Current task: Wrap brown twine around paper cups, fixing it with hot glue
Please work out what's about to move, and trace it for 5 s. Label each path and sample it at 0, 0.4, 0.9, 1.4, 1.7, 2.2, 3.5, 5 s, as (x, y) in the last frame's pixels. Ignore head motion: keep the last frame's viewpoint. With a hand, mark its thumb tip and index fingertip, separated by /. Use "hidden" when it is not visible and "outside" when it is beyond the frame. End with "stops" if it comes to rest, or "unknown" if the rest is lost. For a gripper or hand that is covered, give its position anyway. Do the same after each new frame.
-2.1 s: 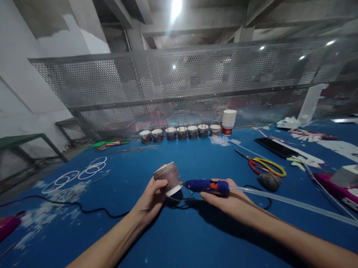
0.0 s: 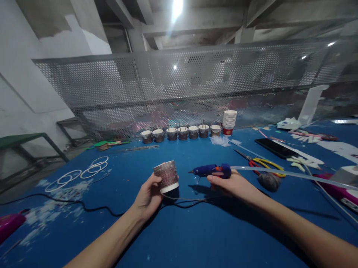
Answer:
twine-wrapped paper cup: (167, 176) (165, 174) (166, 177) (165, 177) (165, 180) (168, 183) stops
blue hot glue gun: (213, 171) (210, 167) (207, 163) stops
brown twine strand: (187, 201) (187, 201) (187, 201) (173, 195) (174, 195) (178, 190) (184, 189) (186, 188)
left hand: (164, 178)/(168, 163) (166, 175)/(161, 162) (170, 176)/(162, 165) (170, 177)/(158, 169) (172, 178)/(161, 172) (175, 179)/(166, 174) (176, 180)/(170, 175) (174, 182)/(168, 171)

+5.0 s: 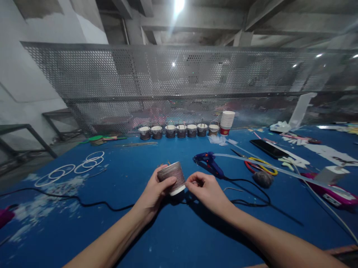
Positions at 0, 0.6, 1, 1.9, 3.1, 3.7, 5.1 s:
twine-wrapped paper cup: (172, 178) (174, 178) (172, 178) (172, 176) (168, 170) stops
blue hot glue gun: (207, 160) (207, 160) (207, 160) (207, 160) (205, 158) (201, 183) (199, 191)
brown twine strand: (186, 183) (187, 185) (185, 185) (186, 185) (182, 192) stops
left hand: (176, 177)/(168, 167) (175, 180)/(169, 166) (178, 178)/(170, 165) (178, 178)/(170, 165) (169, 171)/(161, 159) (170, 170)/(161, 160) (175, 171)/(162, 161)
right hand: (188, 185)/(187, 188) (187, 186)/(187, 189) (187, 187)/(186, 190) (188, 186)/(186, 190) (203, 164)/(205, 167) (196, 189)/(205, 196) (198, 195)/(201, 199)

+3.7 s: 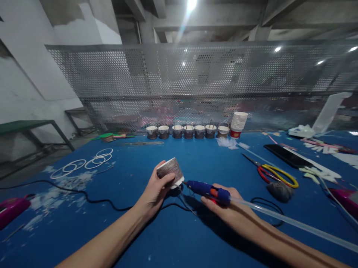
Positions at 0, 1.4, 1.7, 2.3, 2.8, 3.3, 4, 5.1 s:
blue hot glue gun: (208, 191) (205, 200) (205, 202) (208, 199) stops
right hand: (202, 197)/(212, 205) (204, 203)/(207, 208) (204, 206)/(206, 209) (204, 204)/(208, 208) (205, 202)/(211, 210) (205, 203)/(212, 210) (205, 203)/(212, 211) (202, 206)/(210, 213)

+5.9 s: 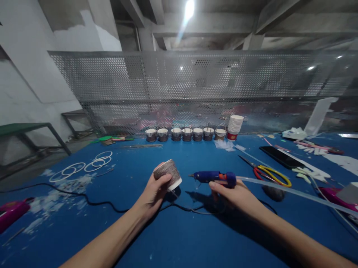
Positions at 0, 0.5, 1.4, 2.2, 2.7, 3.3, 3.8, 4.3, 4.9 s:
twine-wrapped paper cup: (168, 175) (165, 177) (167, 179) (171, 182) (172, 182) stops
blue hot glue gun: (215, 178) (202, 160) (205, 163) stops
brown twine strand: (193, 211) (193, 211) (174, 196) (182, 191) (183, 190) (185, 190) stops
left hand: (172, 175)/(167, 163) (171, 172)/(163, 164) (172, 174)/(163, 168) (174, 181)/(166, 169) (174, 182)/(167, 169) (173, 182)/(168, 167) (178, 181)/(170, 168) (177, 181)/(169, 168) (178, 183)/(173, 169)
right hand: (209, 184)/(217, 200) (199, 162)/(199, 165) (175, 197)/(179, 195) (182, 190)/(184, 195) (185, 190)/(186, 194) (186, 191)/(186, 193) stops

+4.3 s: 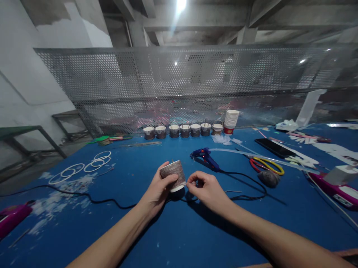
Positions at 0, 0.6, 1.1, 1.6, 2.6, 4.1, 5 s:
twine-wrapped paper cup: (173, 176) (175, 177) (175, 176) (174, 176) (174, 174) (166, 167) (168, 168)
blue hot glue gun: (204, 156) (204, 156) (204, 156) (204, 156) (204, 156) (200, 180) (198, 188)
brown twine strand: (187, 184) (187, 184) (186, 184) (186, 185) (189, 182) (183, 191) (183, 191)
left hand: (178, 175)/(169, 164) (179, 176)/(173, 164) (176, 177)/(173, 162) (180, 176)/(173, 163) (177, 176)/(171, 161) (170, 169)/(160, 159) (172, 170)/(162, 158)
right hand: (189, 185)/(188, 188) (189, 185)/(188, 188) (187, 185)/(188, 188) (187, 184)/(188, 190) (190, 182)/(189, 187) (195, 186)/(203, 192) (196, 191)/(201, 195)

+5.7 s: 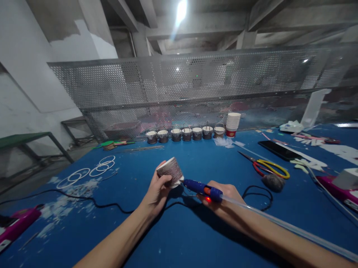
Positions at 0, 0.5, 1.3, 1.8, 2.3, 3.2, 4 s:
blue hot glue gun: (202, 190) (204, 189) (206, 184) (212, 170) (208, 165) (206, 164) (199, 167)
right hand: (201, 195)/(205, 200) (201, 194)/(208, 200) (202, 189)/(205, 200) (207, 174)/(214, 188) (211, 169)/(217, 171) (211, 158)/(215, 171) (194, 178)/(196, 182)

